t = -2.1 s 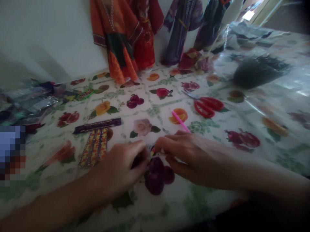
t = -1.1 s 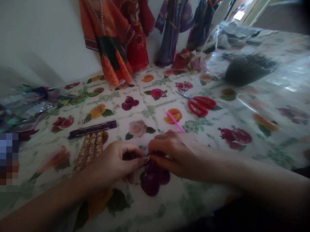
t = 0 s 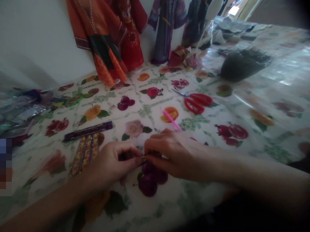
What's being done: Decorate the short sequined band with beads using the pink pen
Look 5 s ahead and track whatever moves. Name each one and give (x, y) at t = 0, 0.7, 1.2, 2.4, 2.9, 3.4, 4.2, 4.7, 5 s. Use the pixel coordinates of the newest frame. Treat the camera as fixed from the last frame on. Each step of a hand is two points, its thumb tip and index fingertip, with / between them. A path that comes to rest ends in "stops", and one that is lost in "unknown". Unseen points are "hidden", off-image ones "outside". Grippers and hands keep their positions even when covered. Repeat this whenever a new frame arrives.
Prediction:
short purple and yellow sequined band: (144, 156) (144, 154) (143, 154) stops
left hand: (147, 157)/(143, 162) (144, 153)/(139, 158) (145, 153)/(140, 156) (141, 153)/(141, 162) (141, 150)/(140, 152) (142, 149)/(138, 153) (140, 148)/(138, 150) (142, 152)/(144, 152) (144, 151)/(142, 157)
right hand: (150, 157)/(153, 161) (151, 154)/(153, 158) (149, 155)/(153, 159) (147, 155)/(147, 155) (151, 153)/(151, 156) (151, 152)/(151, 154) (150, 151)/(151, 153) (149, 149)/(149, 152) (148, 150)/(148, 153)

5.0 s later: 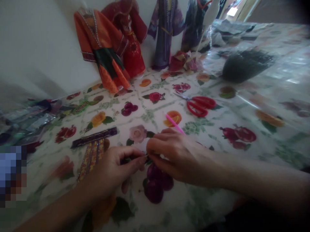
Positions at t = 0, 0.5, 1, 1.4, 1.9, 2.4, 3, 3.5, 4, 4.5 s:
short purple and yellow sequined band: (145, 158) (146, 157) (145, 153) (144, 151) (129, 146) (129, 145) (132, 149) (131, 151) stops
red-handled scissors: (196, 104) (196, 104) (196, 104) (196, 104) (196, 104) (195, 103) (194, 122) (173, 166) (170, 164) (167, 162)
thin roll of tape: hidden hidden hidden hidden hidden (144, 140) (141, 142) (140, 143) stops
left hand: (148, 157)/(147, 162) (147, 156)/(148, 159) (143, 153)/(145, 153) (142, 151)/(144, 154) (136, 144)/(140, 143) (134, 142)/(138, 143) (137, 141)/(138, 148) (137, 143)/(139, 148) stops
right hand: (153, 156)/(152, 158) (153, 155)/(152, 157) (153, 154)/(147, 151) (151, 150)/(147, 149) (140, 168)/(137, 158) (198, 105)/(200, 103) (198, 139)/(182, 113) (169, 187)/(166, 160) unknown

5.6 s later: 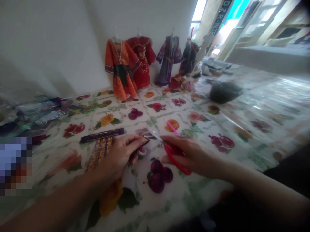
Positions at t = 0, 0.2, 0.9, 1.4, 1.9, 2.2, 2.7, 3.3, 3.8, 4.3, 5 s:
short purple and yellow sequined band: (141, 144) (142, 143) (144, 146) (141, 147) (146, 154) (147, 153) (148, 149) (148, 153) (152, 150) (154, 146) (151, 145)
red-handled scissors: (172, 146) (172, 144) (181, 129) (190, 121) stops
left hand: (147, 139)/(147, 143) (147, 139)/(148, 140) (148, 141)/(146, 148) (141, 132)/(146, 148) (146, 146)/(150, 157) (149, 146)/(152, 155) (149, 147)/(147, 157) (149, 150)/(150, 157) (145, 150)/(147, 158) (142, 152)/(147, 154) (145, 145)/(144, 154)

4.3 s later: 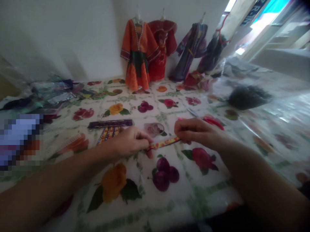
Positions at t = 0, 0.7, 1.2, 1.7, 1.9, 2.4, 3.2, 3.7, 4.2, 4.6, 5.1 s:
short purple and yellow sequined band: (164, 143) (162, 141) (162, 140) (165, 143) (165, 146) (165, 145) (162, 146) (162, 146) (162, 146) (163, 145) (166, 137)
left hand: (151, 146)/(156, 150) (154, 141)/(153, 149) (152, 141)/(154, 148) (156, 142)/(157, 144) (159, 146)/(159, 148) (158, 146)/(158, 149) (157, 146)/(157, 150) (158, 148)/(156, 151) (157, 147)/(156, 150) (157, 145)/(157, 148) (152, 135)/(151, 139)
right hand: (176, 136)/(183, 141) (175, 134)/(177, 139) (172, 134)/(174, 138) (166, 142)/(166, 141) (165, 147)/(163, 145) (165, 148)/(164, 147) (162, 149)/(162, 148) (164, 150)/(164, 150) (162, 149)/(164, 149) (165, 148)/(161, 147) (172, 139)/(172, 142)

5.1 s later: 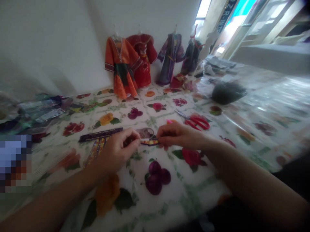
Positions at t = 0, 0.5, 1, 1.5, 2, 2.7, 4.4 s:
short purple and yellow sequined band: (151, 142) (163, 127) (130, 138) (130, 138) (130, 138) (130, 138) (141, 137)
thin roll of tape: (147, 133) (147, 133) (150, 133) (156, 123) (148, 114) (95, 114) (76, 129)
white tape backing strip: (143, 139) (128, 125) (118, 122) (119, 122) (120, 122) (131, 133) (122, 118)
left hand: (140, 141)/(139, 145) (121, 124)/(119, 125) (119, 121)/(116, 123) (119, 121)/(118, 123) (121, 122)/(121, 124) (130, 132)/(129, 135) (114, 120)/(113, 120)
right hand: (158, 142)/(159, 145) (186, 126)/(186, 130) (155, 138)/(153, 135) (160, 126)/(158, 128) (150, 116)/(150, 117) (97, 117)/(99, 119) (156, 144)/(155, 146)

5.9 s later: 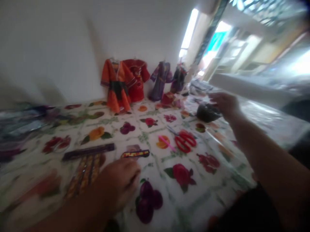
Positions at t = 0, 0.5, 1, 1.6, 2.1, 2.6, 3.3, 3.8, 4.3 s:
pink pen: (167, 143) (167, 143) (167, 143) (160, 139) (158, 134) (134, 128) (126, 119) (124, 120) (124, 123)
left hand: (134, 174)/(138, 177) (123, 171)/(129, 161) (128, 170)/(131, 162) (131, 169)/(131, 162) (131, 170)/(131, 164) (130, 170)/(133, 162) (130, 168)/(132, 158) (131, 171)/(132, 160) (130, 171)/(132, 163)
right hand: (205, 95)/(199, 101) (146, 161)/(140, 162) (150, 156)/(142, 156) (164, 141)/(167, 142) (159, 136)/(154, 137) (129, 134)/(129, 135) (119, 125)/(118, 127) (118, 127)/(117, 128) (118, 129)/(119, 130)

